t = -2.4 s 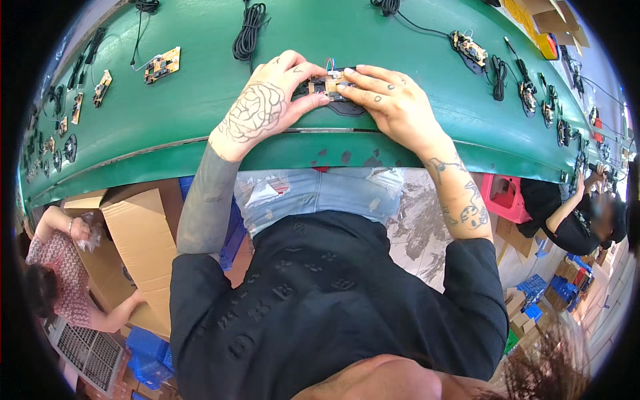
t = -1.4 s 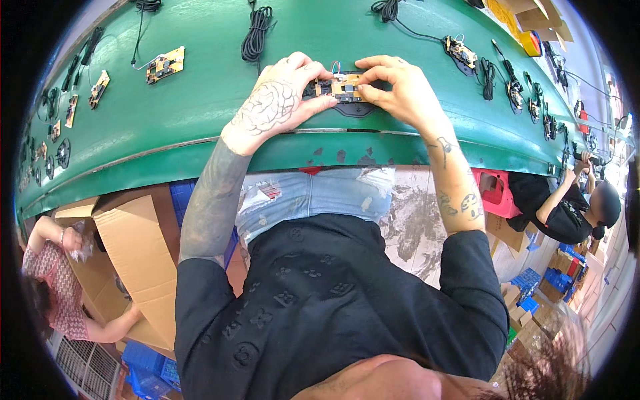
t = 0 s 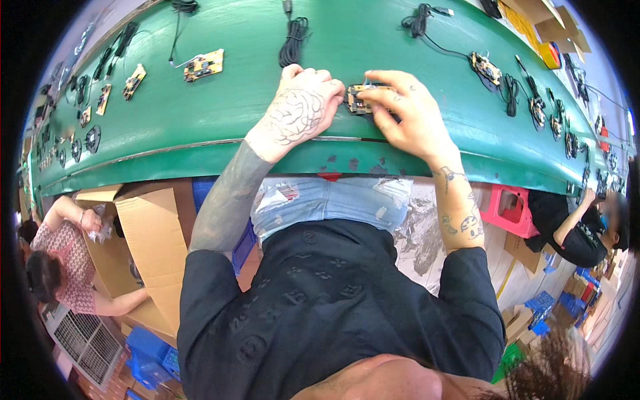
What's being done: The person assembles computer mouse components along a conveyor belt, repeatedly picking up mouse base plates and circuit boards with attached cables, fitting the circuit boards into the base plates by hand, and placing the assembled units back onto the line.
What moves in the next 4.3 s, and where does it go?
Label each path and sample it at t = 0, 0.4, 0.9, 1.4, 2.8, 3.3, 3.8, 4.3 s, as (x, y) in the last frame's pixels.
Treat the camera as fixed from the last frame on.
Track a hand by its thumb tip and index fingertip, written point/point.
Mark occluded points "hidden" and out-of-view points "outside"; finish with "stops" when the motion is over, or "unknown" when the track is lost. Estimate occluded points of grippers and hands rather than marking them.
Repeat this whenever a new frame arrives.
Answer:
tan circuit board with black cable: (364, 98) (422, 86) (494, 80) stops
black mouse base plate: (366, 106) (426, 96) (498, 92) stops
tan circuit board with black cable: (203, 66) (203, 66) (203, 66) (266, 46) (396, 61) (371, 61) (375, 64) (380, 61)
black mouse base plate: (92, 139) (92, 139) (105, 129) (164, 118) (353, 107) (357, 106) (361, 107) (366, 107)
left hand: (338, 99)/(341, 94) (234, 69)/(228, 56) (97, 143)/(89, 125) (149, 134)/(142, 112) (339, 82)/(338, 52) (320, 96)/(311, 95) (329, 100)/(319, 97) (333, 98)/(331, 87)
right hand: (375, 107)/(365, 93) (434, 66)/(435, 56) (330, 68)/(324, 45) (288, 56)/(284, 33) (379, 69)/(371, 64) (365, 71)/(373, 59) (369, 75)/(375, 60) (373, 70)/(382, 56)

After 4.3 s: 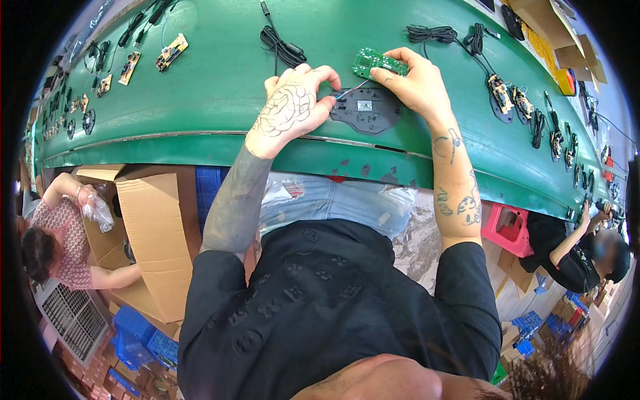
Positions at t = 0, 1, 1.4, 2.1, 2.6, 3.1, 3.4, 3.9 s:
tan circuit board with black cable: (378, 65) (367, 103) (370, 104) (361, 101) (367, 102) (374, 103) (375, 103) (381, 104)
black mouse base plate: (364, 109) (372, 111) (375, 113) (369, 114) (372, 115) (378, 116) (379, 116) (384, 114)
left hand: (330, 98)/(330, 87) (336, 94)/(354, 82) (339, 101)/(358, 87) (352, 115)/(356, 87) (357, 114)/(356, 89) (360, 112)/(360, 88) (365, 113)/(365, 88) (341, 104)/(343, 97)
right hand: (374, 72)/(385, 58) (387, 117)/(378, 104) (397, 121)/(381, 107) (387, 120)/(373, 107) (389, 123)/(375, 113) (389, 107)/(389, 101) (393, 108)/(395, 102) (396, 111)/(396, 102)

